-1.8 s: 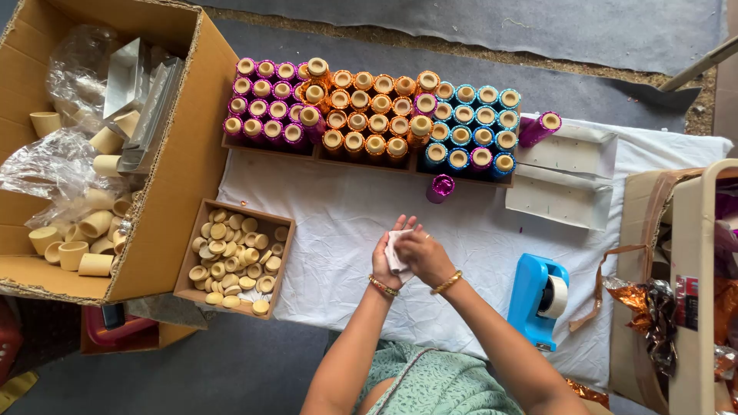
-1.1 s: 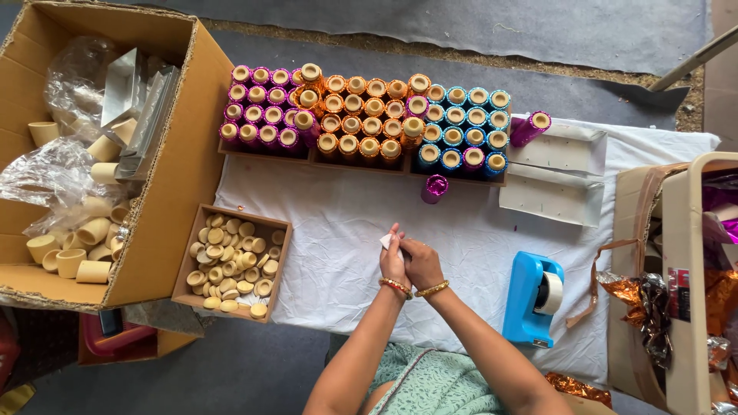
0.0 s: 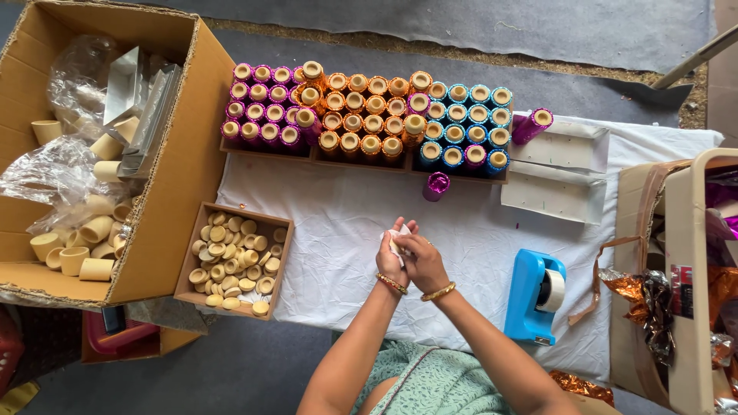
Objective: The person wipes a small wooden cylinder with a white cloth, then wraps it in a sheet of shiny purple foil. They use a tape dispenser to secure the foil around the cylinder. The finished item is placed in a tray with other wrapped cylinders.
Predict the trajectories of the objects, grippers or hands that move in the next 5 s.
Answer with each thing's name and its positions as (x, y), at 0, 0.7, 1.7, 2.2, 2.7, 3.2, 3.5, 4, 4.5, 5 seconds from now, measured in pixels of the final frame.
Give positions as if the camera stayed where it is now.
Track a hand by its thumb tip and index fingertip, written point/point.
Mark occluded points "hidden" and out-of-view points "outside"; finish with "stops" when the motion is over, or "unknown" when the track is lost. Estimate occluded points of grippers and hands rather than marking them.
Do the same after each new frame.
white wiping cloth: (398, 242) (401, 243) (403, 244) (399, 250) (399, 248) (382, 241) (366, 243) (391, 240) (380, 236) (372, 241)
small round wooden cap: hidden hidden hidden hidden hidden (414, 240) (415, 244) (423, 223) (432, 199) (439, 188)
left hand: (385, 231)/(402, 218) (392, 225)/(414, 216) (395, 226)/(413, 215) (391, 232)/(407, 220) (394, 228)/(411, 215) (372, 221)/(388, 212) (368, 235)/(347, 223) (398, 239)/(399, 232) (386, 232)/(382, 229) (373, 254)/(364, 236)
right hand: (401, 253)/(397, 240) (400, 261)/(391, 248) (406, 245)/(401, 237) (407, 252)/(400, 238) (409, 256)/(398, 243) (412, 244)/(414, 232) (414, 254)/(413, 234) (398, 248)/(396, 239) (427, 207)/(432, 193) (437, 193)/(435, 181)

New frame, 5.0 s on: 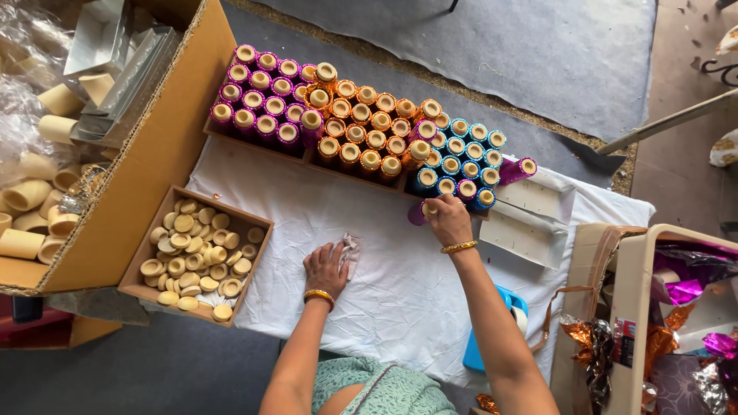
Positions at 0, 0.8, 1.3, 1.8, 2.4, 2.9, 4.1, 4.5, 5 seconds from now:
small round wooden cap: (429, 210) (428, 210) (429, 210) (430, 211) (431, 213) (496, 233) (555, 171) stops
purple foil-wrapped cylinder: (419, 213) (419, 213) (419, 213) (419, 213) (426, 212) (486, 231) (544, 175) (544, 182) (544, 182)
left hand: (347, 264)/(341, 244) (348, 263)/(342, 244) (348, 263)/(342, 244) (349, 264)/(344, 245) (348, 263)/(343, 245) (345, 263)/(340, 245) (346, 272)/(339, 253) (341, 270)/(334, 250) (350, 304)/(355, 275)
right hand: (426, 214)/(426, 203) (430, 208)/(425, 203) (431, 210)/(428, 205) (425, 230)/(444, 203) (415, 224)/(436, 206) (468, 243)/(493, 228) (522, 189)/(548, 168) (509, 221)/(526, 199) (494, 270)/(495, 246)

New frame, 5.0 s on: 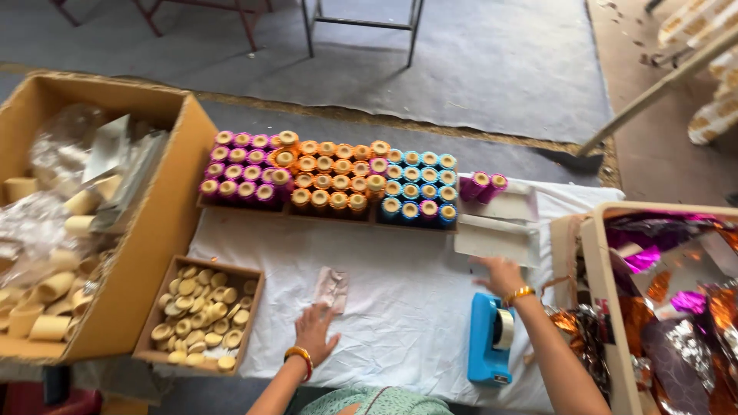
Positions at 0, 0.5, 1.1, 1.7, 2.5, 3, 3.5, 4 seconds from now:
left hand: (339, 337)/(339, 308) (384, 403)/(402, 399) (290, 370)/(291, 371) (82, 307)/(93, 301) (103, 267)/(108, 275) (114, 289)/(115, 295) (98, 277)/(99, 268) (114, 276)/(111, 276)
right hand: (474, 284)/(471, 261) (407, 319)/(395, 296) (402, 319)/(391, 297) (397, 329)/(394, 306) (417, 350)/(420, 326) (412, 345)/(417, 324) (416, 345)/(424, 324) (415, 351)/(423, 331)

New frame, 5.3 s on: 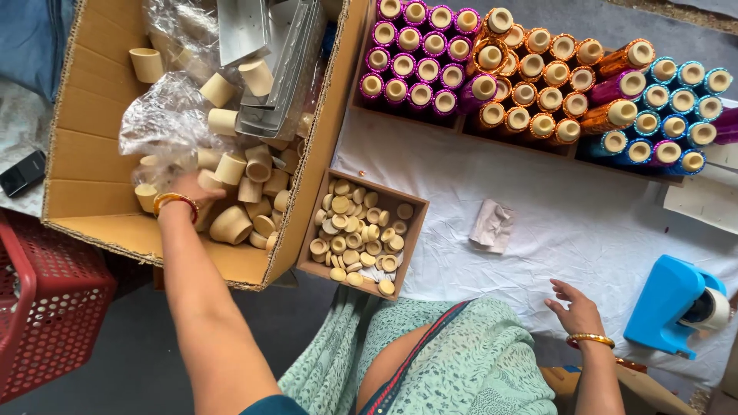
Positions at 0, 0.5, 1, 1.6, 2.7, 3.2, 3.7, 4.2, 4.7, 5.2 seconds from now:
white wiping cloth: (492, 226) (492, 226) (492, 226) (492, 226) (439, 212) (489, 197) (514, 223) (515, 226) (540, 231) (544, 238)
bare wooden cylinder: hidden hidden (186, 226) (465, 261) hidden (510, 215) (528, 234) (527, 234) hidden hidden
left hand: (226, 196)/(208, 189) (252, 235)/(247, 221) (211, 209)/(195, 196) (476, 239)/(483, 209) (450, 220)/(441, 209) (501, 209)/(492, 192) (523, 230)/(524, 219) (516, 223)/(517, 220) (549, 227)/(549, 226) (555, 238)/(551, 232)
right hand: (544, 300)/(551, 280) (540, 294)/(546, 274) (547, 295)/(554, 275) (496, 277)/(504, 238) (512, 232)/(500, 213) (524, 222)/(529, 219) (528, 247)/(536, 242) (526, 246)/(533, 240) (535, 249)/(541, 247) (531, 249)/(537, 241)

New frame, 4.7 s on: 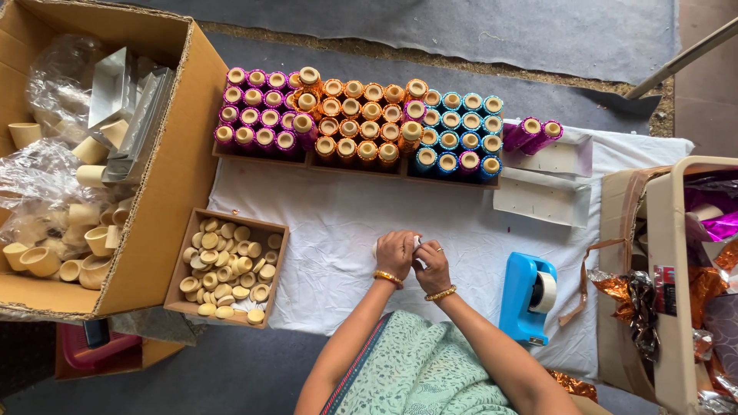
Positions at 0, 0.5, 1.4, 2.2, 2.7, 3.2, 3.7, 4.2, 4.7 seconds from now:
white wiping cloth: (413, 242) (413, 247) hidden hidden hidden hidden (416, 240) (392, 233) (386, 236)
left hand: (409, 234)/(416, 236) (411, 241)/(415, 240) (399, 238)/(402, 242) (402, 243)/(404, 242) (401, 245)/(402, 247) (401, 240)/(400, 242) (412, 231)/(412, 235) (427, 227)/(427, 232) (417, 229)/(420, 235)
right hand: (413, 260)/(415, 256) (411, 260)/(416, 253) (411, 260)/(417, 253) (413, 261)/(420, 254) (415, 262)/(423, 255) (410, 259)/(421, 250) (418, 251)/(420, 245) (424, 248)/(423, 244) (418, 255)/(420, 249)

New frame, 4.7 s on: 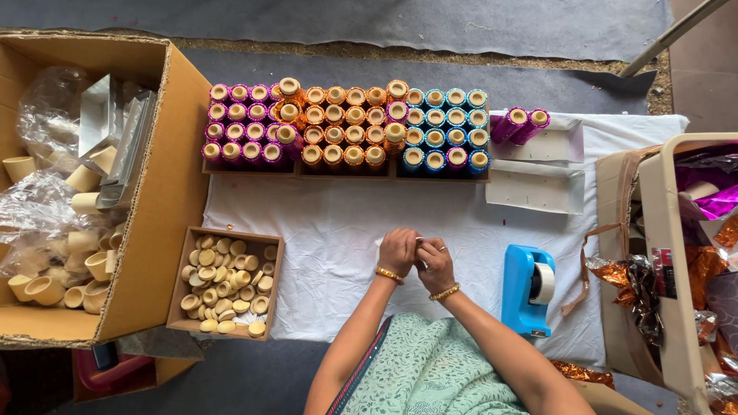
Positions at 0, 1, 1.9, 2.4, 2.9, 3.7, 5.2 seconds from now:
white wiping cloth: (382, 242) (372, 247) (385, 239) (401, 247) (421, 247) (409, 255) (429, 241)
left hand: (412, 233)/(415, 239) (410, 244)/(409, 247) (420, 229)/(424, 239) (398, 257)/(402, 238) (415, 235)/(417, 241) (406, 247)/(407, 243) (427, 231)/(431, 230)
right hand: (414, 259)/(415, 253) (409, 273)/(419, 270) (416, 255)/(418, 253) (420, 266)/(429, 261) (417, 261)/(419, 257) (425, 260)/(432, 254) (424, 253)/(428, 247)

